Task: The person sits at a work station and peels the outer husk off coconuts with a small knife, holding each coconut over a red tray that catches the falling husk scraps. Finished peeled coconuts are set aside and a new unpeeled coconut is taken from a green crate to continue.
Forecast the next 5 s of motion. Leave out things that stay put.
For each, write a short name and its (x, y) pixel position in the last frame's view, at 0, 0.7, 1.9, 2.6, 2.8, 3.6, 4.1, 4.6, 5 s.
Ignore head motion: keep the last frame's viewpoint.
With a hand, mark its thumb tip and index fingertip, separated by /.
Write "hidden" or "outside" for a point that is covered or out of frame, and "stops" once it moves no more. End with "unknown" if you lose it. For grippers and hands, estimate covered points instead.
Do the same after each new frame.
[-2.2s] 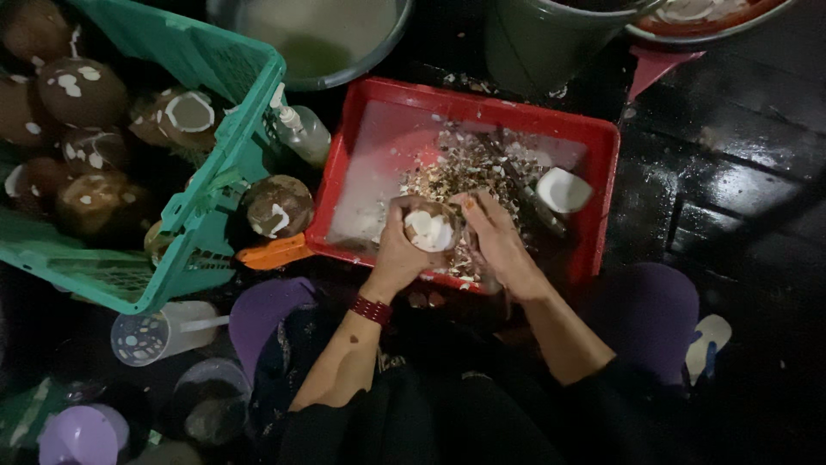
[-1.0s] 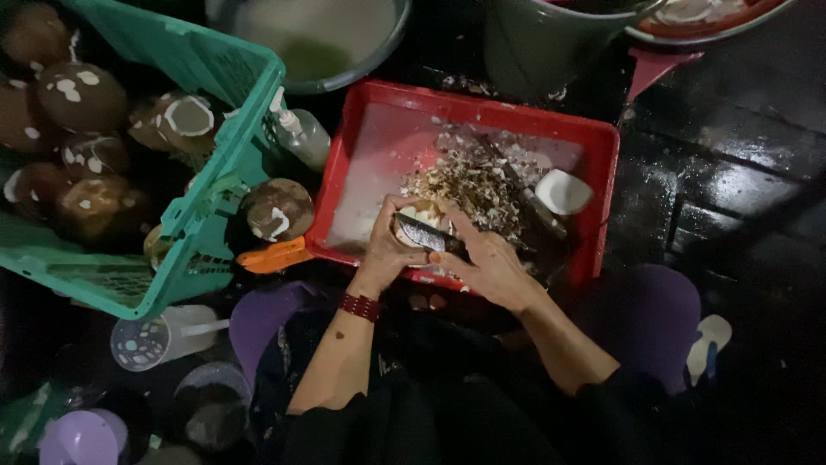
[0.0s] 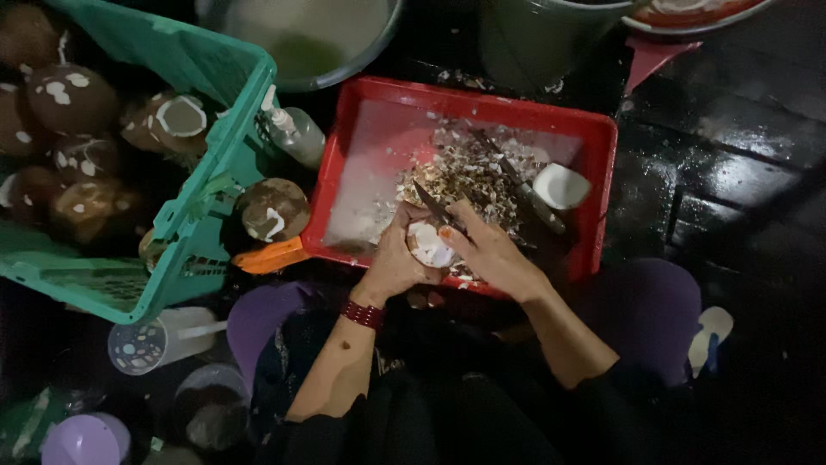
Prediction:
partly peeled coconut: (429, 240) (424, 225) (429, 233) (433, 238) (425, 221) (424, 222) (425, 222) (422, 221) (431, 234)
small dark-bladed knife: (439, 211) (433, 234) (438, 209) (438, 200) (444, 208) (429, 220) (432, 217) (434, 214) (447, 205)
left hand: (439, 270)/(425, 215) (438, 258)/(424, 197) (448, 260)/(426, 207) (449, 253)/(430, 209) (438, 250)/(416, 194) (432, 244)/(406, 201) (436, 241)/(402, 200) (443, 246)/(414, 198) (454, 254)/(428, 206)
right hand: (444, 233)/(442, 208) (438, 253)/(444, 196) (443, 232)/(446, 192) (438, 224)/(453, 211) (442, 221)/(449, 197) (443, 235)/(451, 208) (439, 237)/(447, 200) (441, 229)/(443, 185) (449, 221)/(452, 200)

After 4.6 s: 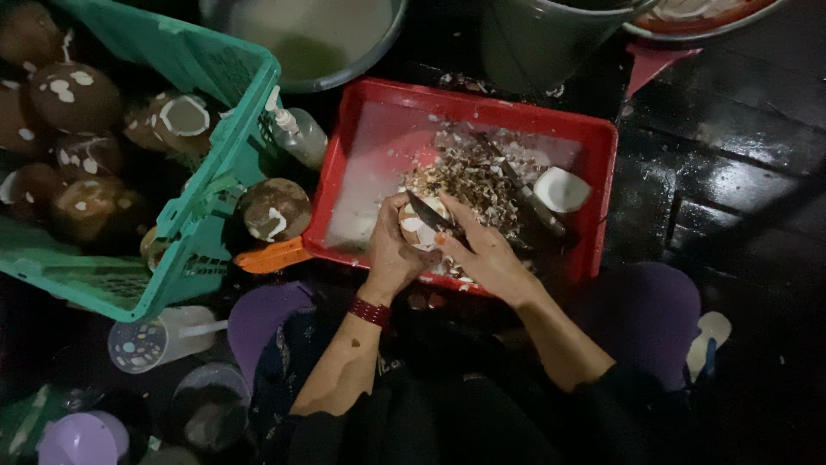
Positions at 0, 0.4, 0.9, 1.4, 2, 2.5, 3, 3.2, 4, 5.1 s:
partly peeled coconut: (423, 223) (432, 236) (423, 221) (403, 211) (396, 215) (396, 209) (420, 217) (428, 225) (429, 222) (431, 232)
small dark-bladed knife: (435, 217) (448, 208) (446, 192) hidden hidden hidden hidden hidden (448, 179) (441, 207)
long knife with pale handle: (520, 186) (520, 186) (520, 186) (520, 186) (475, 199) (500, 199) (462, 193) stops
left hand: (444, 249)/(416, 200) (454, 256)/(429, 209) (429, 252)/(417, 203) (385, 213)/(406, 198) (356, 200)/(399, 188) (364, 204)/(393, 186) (429, 238)/(414, 197) (445, 255)/(425, 206) (449, 253)/(421, 201) (452, 265)/(429, 212)
right hand: (442, 231)/(444, 188) (450, 224)/(453, 203) (451, 216)/(436, 210) (474, 204)/(464, 206) (493, 226)/(486, 219) (486, 249)/(481, 208) (448, 224)/(451, 215) (454, 210)/(449, 190) (447, 211)/(438, 199) (444, 222)/(442, 203)

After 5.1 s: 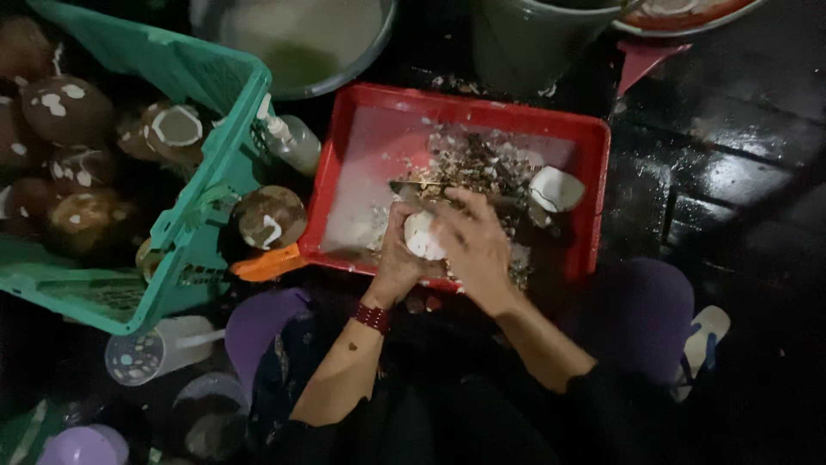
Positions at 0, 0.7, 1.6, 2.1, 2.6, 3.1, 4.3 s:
small dark-bladed knife: (436, 209) (440, 206) (443, 186) (418, 222) (442, 188) (431, 212) (442, 196)
left hand: (450, 267)/(425, 214) (451, 260)/(431, 209) (447, 257)/(426, 197) (448, 246)/(429, 209) (444, 257)/(427, 212) (444, 256)/(425, 207) (444, 263)/(418, 202)
right hand: (440, 224)/(437, 205) (434, 226)/(435, 205) (451, 215)/(440, 209) (438, 229)/(438, 206) (446, 209)/(443, 207) (436, 235)/(448, 207) (455, 215)/(438, 206)

